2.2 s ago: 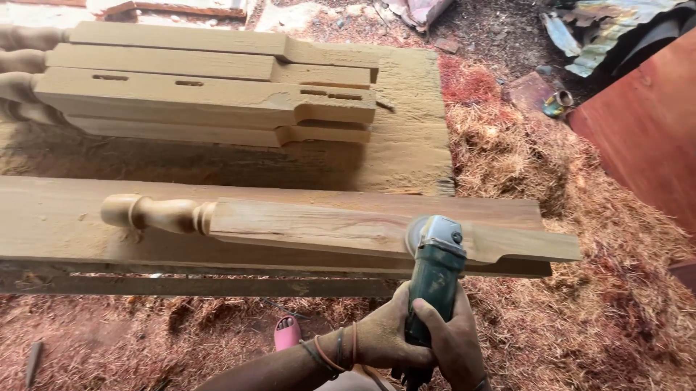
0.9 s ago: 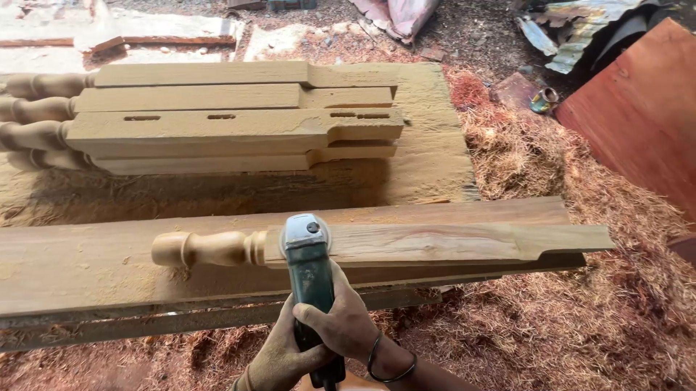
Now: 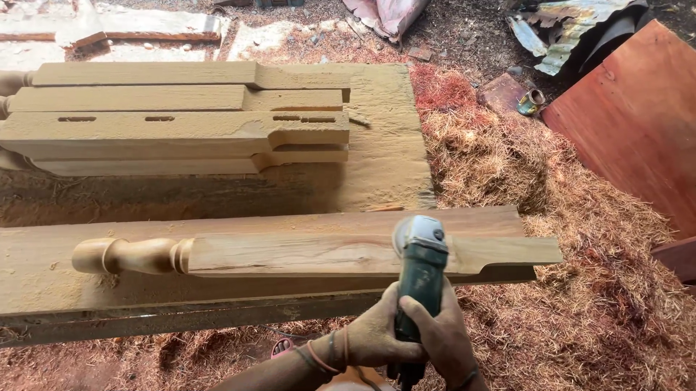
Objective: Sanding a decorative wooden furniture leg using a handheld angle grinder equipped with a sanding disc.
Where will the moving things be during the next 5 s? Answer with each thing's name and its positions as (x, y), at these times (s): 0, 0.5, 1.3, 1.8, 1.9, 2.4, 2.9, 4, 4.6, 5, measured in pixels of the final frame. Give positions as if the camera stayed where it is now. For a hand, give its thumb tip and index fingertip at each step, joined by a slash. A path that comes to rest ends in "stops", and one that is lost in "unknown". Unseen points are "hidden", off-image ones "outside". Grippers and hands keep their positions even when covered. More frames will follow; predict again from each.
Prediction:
green angle grinder with sanding disc: (421, 276) (420, 290) (232, 303) (182, 312) (199, 311) (308, 312) (380, 311) (379, 303) (327, 294) (405, 300)
left hand: (422, 350)/(418, 284) (417, 370)/(418, 295) (226, 381)/(242, 310) (185, 390)/(195, 314) (199, 390)/(211, 314) (311, 390)/(313, 314) (388, 387)/(378, 314) (377, 382)/(372, 308) (332, 365)/(325, 297) (405, 372)/(401, 300)
right hand: (406, 300)/(414, 276) (403, 314)/(416, 285) (209, 337)/(238, 285) (152, 351)/(191, 289) (172, 351)/(210, 291) (290, 342)/(312, 292) (365, 341)/(381, 292) (365, 333)/(388, 282) (319, 332)/(336, 276) (389, 326)/(411, 282)

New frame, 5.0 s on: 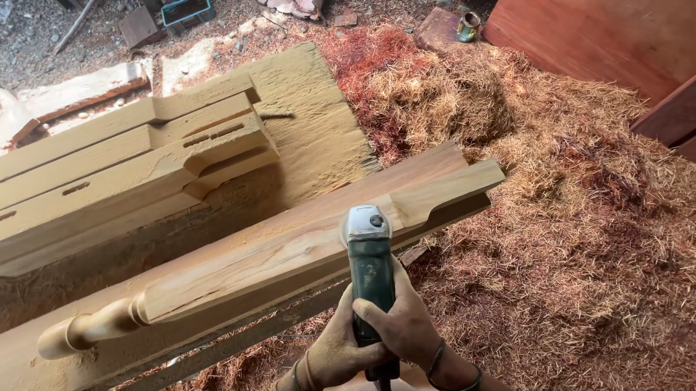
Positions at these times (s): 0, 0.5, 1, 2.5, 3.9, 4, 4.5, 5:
green angle grinder with sanding disc: (371, 274) (379, 270) (363, 267) (376, 256) (387, 261) (385, 263) (263, 307) (154, 357)
left hand: (386, 345)/(370, 275) (395, 340)/(376, 273) (382, 332)/(367, 275) (395, 318)/(377, 261) (401, 329)/(386, 267) (399, 331)/(384, 266) (280, 379)/(276, 311) outside/(187, 356)
right hand: (360, 305)/(376, 253) (368, 302)/(383, 251) (354, 299)/(366, 247) (368, 283)/(381, 234) (376, 290)/(387, 242) (374, 292)/(388, 243) (250, 344)/(273, 281) outside/(149, 338)

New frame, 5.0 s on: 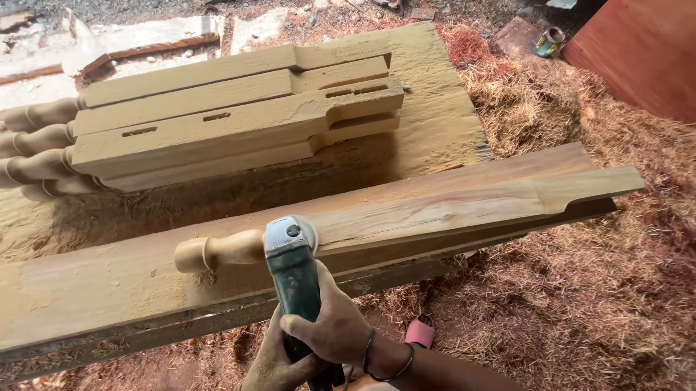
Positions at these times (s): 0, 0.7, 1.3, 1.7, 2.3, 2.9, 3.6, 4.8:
green angle grinder with sanding disc: (297, 285) (421, 271) (537, 246) (569, 240) (494, 257) (360, 265) (370, 262) (466, 240)
left hand: (322, 349)/(307, 293) (451, 342)/(425, 275) (574, 318)/(532, 252) (592, 322)/(555, 240) (256, 282)/(242, 247) (260, 286)/(245, 250) (259, 283)/(244, 253) (258, 284)/(241, 255)
right hand: (289, 321)/(297, 265) (414, 304)/(418, 253) (530, 272)/(527, 248) (541, 263)/(543, 246) (467, 281)/(491, 259) (342, 291)/(371, 249) (353, 285)/(381, 246) (443, 257)/(471, 231)

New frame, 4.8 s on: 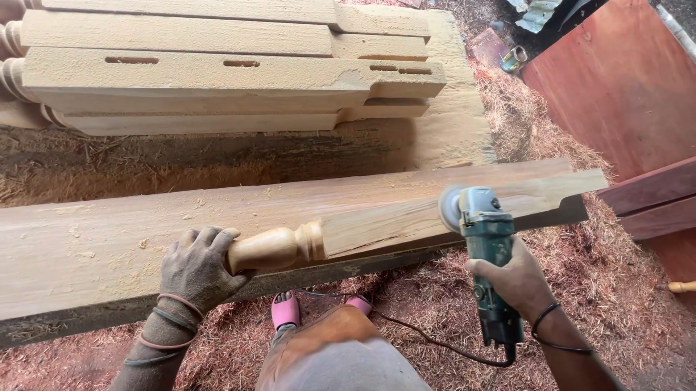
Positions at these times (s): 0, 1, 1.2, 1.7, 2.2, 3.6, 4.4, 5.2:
green angle grinder with sanding disc: (489, 252) (392, 264) (406, 260) (399, 260) (411, 256) (520, 233) (517, 250) (389, 282)
turned wooden furniture leg: (411, 222) (432, 214) (431, 215) (433, 214) (430, 216) (369, 222) (374, 218) (415, 212)
left hand: (252, 273)/(233, 234) (260, 272)/(244, 232) (261, 273)/(246, 230) (262, 273)/(247, 232) (263, 272)/(248, 229) (218, 272)/(199, 232) (223, 265)/(204, 225) (249, 267)/(229, 232)
right hand: (468, 266)/(489, 243) (374, 291)/(399, 249) (386, 286)/(408, 246) (383, 286)/(405, 245) (395, 280)/(415, 240) (501, 244)/(513, 231) (497, 264)/(511, 248) (376, 313)/(393, 266)

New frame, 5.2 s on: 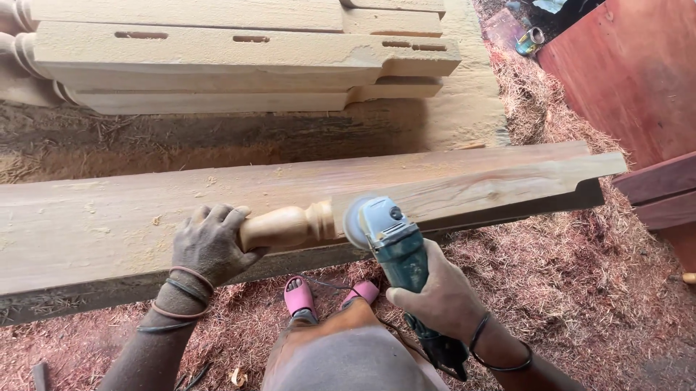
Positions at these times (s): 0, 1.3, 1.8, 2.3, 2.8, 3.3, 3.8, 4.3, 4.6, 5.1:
green angle grinder with sanding disc: (403, 264) (415, 266) (402, 268) (424, 263) (458, 255) (500, 242) (535, 231) (561, 222) (530, 227) (434, 243)
turned wooden furniture leg: (426, 199) (429, 199) (432, 198) (427, 198) (414, 200) (398, 200) (383, 200) (379, 201) (386, 200) (401, 198)
left hand: (265, 250)/(245, 216) (267, 254)/(247, 216) (267, 254)/(248, 215) (263, 252)/(244, 215) (251, 251)/(232, 214) (237, 250)/(219, 211) (228, 252)/(206, 211) (220, 254)/(203, 212) (221, 252)/(207, 209) (244, 247)/(226, 205)
right hand: (392, 294)/(408, 249) (396, 293)/(422, 250) (384, 296)/(408, 246) (406, 288)/(431, 244) (440, 276)/(462, 239) (482, 261)/(502, 231) (519, 247)/(530, 228) (545, 234)/(555, 218) (512, 242)/(526, 225) (427, 272)/(436, 229)

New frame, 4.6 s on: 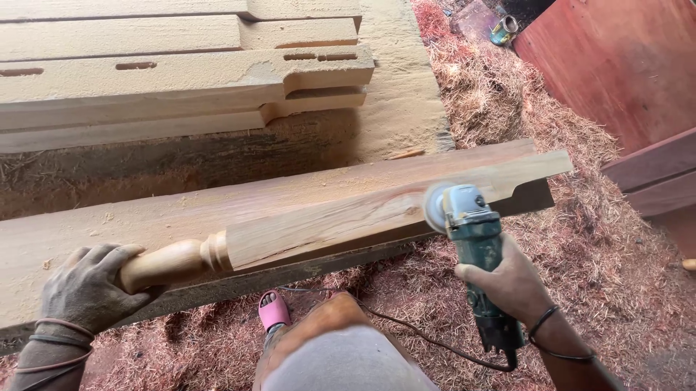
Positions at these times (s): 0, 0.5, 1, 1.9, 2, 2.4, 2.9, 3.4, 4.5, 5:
green angle grinder with sanding disc: (477, 250) (353, 282) (328, 286) (446, 255) (461, 253) (512, 238) (472, 236) (339, 260) (298, 276) (329, 268)
turned wooden furniture leg: (338, 222) (344, 223) (346, 223) (340, 221) (340, 223) (331, 226) (340, 226) (352, 224) (356, 226) (357, 224)
left hand: (155, 295)/(139, 252) (173, 290)/(152, 248) (177, 290)/(159, 250) (165, 293)/(143, 252) (162, 293)/(142, 253) (156, 298)/(128, 254) (161, 294)/(140, 251) (174, 293)/(150, 255) (181, 296)/(158, 255) (181, 295)/(158, 255)
right hand: (456, 269)/(477, 246) (340, 318)/(360, 265) (307, 320)/(339, 265) (429, 281)/(445, 243) (441, 275)/(464, 241) (493, 256)/(507, 236) (453, 257)/(472, 231) (326, 297)/(349, 245) (280, 313)/(310, 259) (306, 302)/(337, 251)

